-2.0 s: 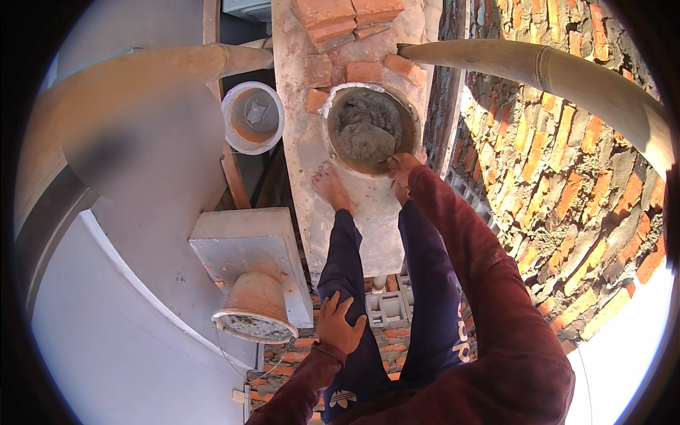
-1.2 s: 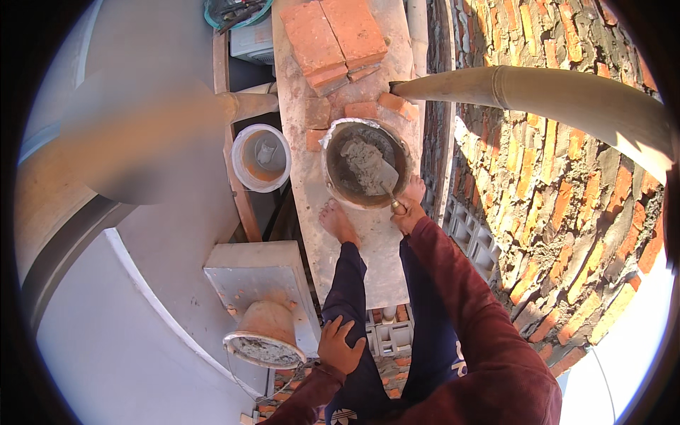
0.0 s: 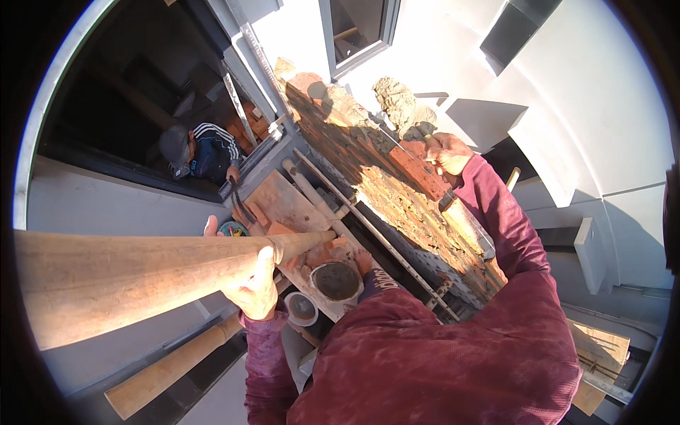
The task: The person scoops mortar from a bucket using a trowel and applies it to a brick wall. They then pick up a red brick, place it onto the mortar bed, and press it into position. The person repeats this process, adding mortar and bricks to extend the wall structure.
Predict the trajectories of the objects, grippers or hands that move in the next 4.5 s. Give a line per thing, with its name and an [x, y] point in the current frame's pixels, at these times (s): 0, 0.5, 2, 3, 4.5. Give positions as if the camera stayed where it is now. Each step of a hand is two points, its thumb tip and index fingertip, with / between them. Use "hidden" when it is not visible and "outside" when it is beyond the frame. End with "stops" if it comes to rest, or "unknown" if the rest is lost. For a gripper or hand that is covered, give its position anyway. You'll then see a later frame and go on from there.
steel trowel with wooden handle: [412, 120] [390, 111] [369, 154] [372, 171] [347, 279]
left hand: [267, 248]/[214, 229] [267, 258]/[205, 242] [259, 262]/[197, 248] [253, 267]/[190, 256] [392, 356]/[382, 352]
right hand: [427, 156]/[432, 154] [396, 140]/[398, 135] [385, 181]/[391, 182] [362, 191]/[359, 198] [357, 286]/[356, 283]

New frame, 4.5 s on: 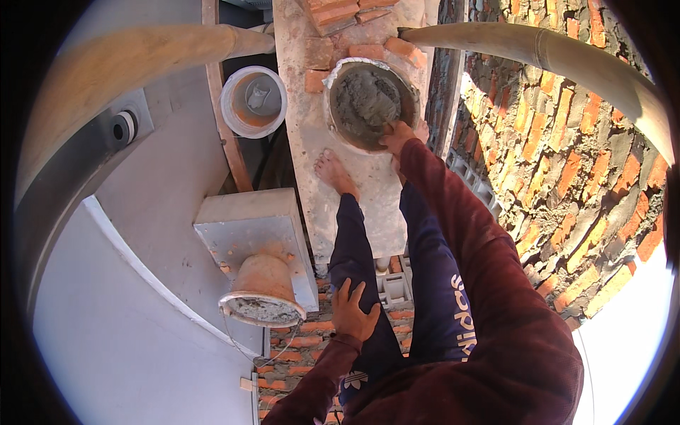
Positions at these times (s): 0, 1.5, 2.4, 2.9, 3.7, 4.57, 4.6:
left hand: [377, 306]/[363, 285] [290, 264]/[263, 225] [312, 226]/[283, 182] [318, 257]/[303, 217] [354, 255]/[338, 229] [335, 162]/[317, 154] [333, 139]/[311, 131]

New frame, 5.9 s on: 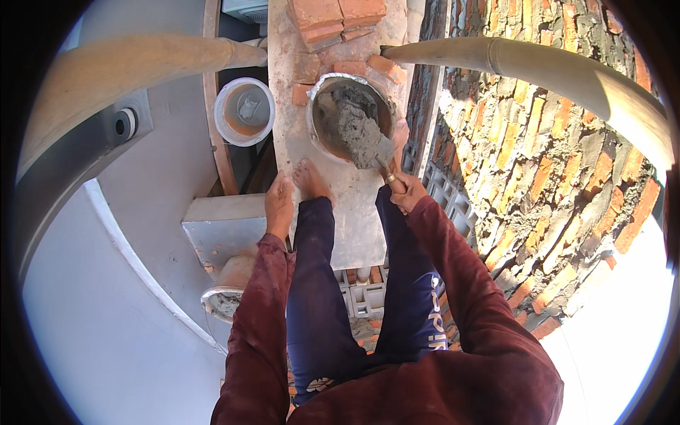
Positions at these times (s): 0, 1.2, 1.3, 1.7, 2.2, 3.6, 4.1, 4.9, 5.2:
steel trowel with wooden handle: [374, 152] hidden hidden hidden hidden [446, 194] [355, 136] stops
red clay brick: [362, 8] [362, 8] [362, 8] [362, 8] [362, 8] [362, 8] [362, 8] outside [380, 95]
left hand: [289, 177]/[283, 172] [229, 285]/[213, 245] [221, 287]/[209, 256] [242, 304]/[223, 269] [231, 303]/[211, 261] [360, 304]/[334, 268] [352, 295]/[337, 276] [352, 288]/[336, 271] [331, 279]/[312, 254]

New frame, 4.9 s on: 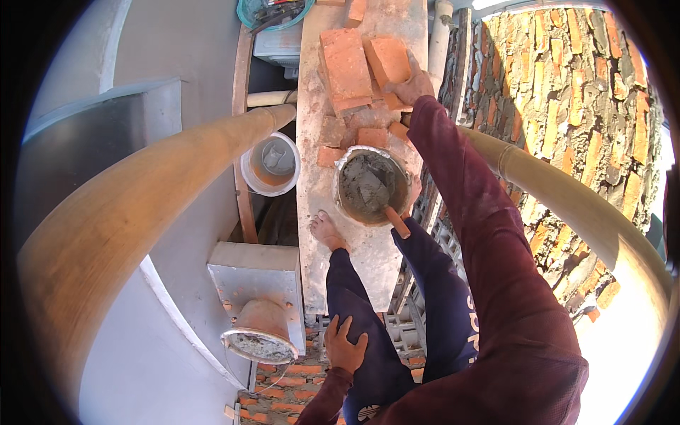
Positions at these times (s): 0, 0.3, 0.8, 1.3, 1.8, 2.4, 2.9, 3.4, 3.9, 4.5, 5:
steel trowel with wooden handle: [380, 202] [380, 202] [380, 202] [380, 202] [380, 202] [380, 202] [380, 202] [356, 200] [632, 327] [661, 227] hidden
red clay brick: [390, 64] [410, 191] [624, 323] [640, 176] [635, 162] [634, 157] [632, 159] [631, 162] [631, 162] [635, 168] [640, 175]
left hand: [364, 336]/[351, 320] [346, 327]/[332, 305] unknown
right hand: [383, 90]/[408, 55] [442, 210]/[411, 194] [613, 365]/[632, 324] [646, 202]/[655, 188] [640, 191]/[650, 171] [640, 191]/[650, 170] [506, 242]/[501, 229] [357, 224]/[359, 216] [583, 390]/[596, 372] [641, 262]/[644, 256] [653, 260]/[655, 250]

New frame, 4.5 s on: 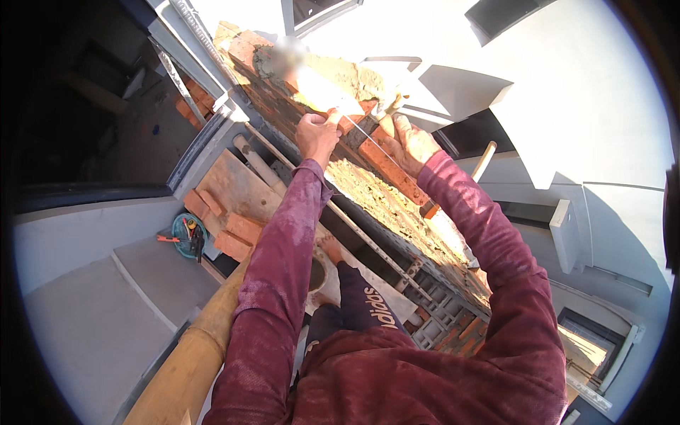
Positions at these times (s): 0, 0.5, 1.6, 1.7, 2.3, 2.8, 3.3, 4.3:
steel trowel with wooden handle: [361, 90] [351, 77] [332, 48] [330, 78] [338, 78] [362, 84] [292, 130] [338, 273]
left hand: [339, 111]/[328, 121] [338, 113]/[329, 122] [340, 115]/[317, 115] [341, 115]/[318, 115] [340, 113]/[319, 117] [314, 304]/[307, 293] [261, 366]/[257, 361] [283, 383]/[278, 376]
right hand: [388, 138]/[395, 121] [385, 121]/[390, 102] [359, 96]/[357, 78] [366, 108]/[368, 93] [369, 110]/[374, 93] [392, 148]/[387, 141] [304, 161]/[310, 153] [365, 300]/[364, 293]

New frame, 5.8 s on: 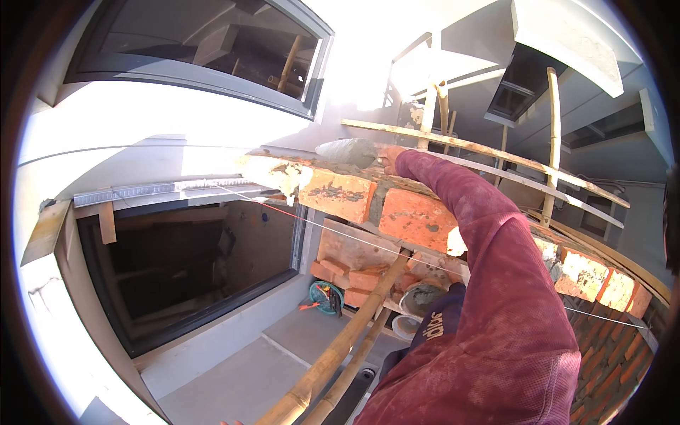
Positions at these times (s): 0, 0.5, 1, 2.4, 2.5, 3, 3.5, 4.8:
steel trowel with wooden handle: [356, 153] [361, 159] [410, 172] [450, 269] [450, 245] [491, 253] [517, 245] [456, 303]
left hand: outside outside outside [359, 402]/[354, 386] [375, 397]/[372, 381] [380, 394]/[377, 382] [391, 388]/[391, 378] [436, 374]/[434, 368]
right hand: [386, 171]/[383, 162] [399, 176]/[392, 169] [452, 190]/[447, 187] [464, 304]/[469, 293] [457, 279]/[462, 270] [490, 265]/[486, 269] [508, 272]/[509, 260] [480, 328]/[479, 317]

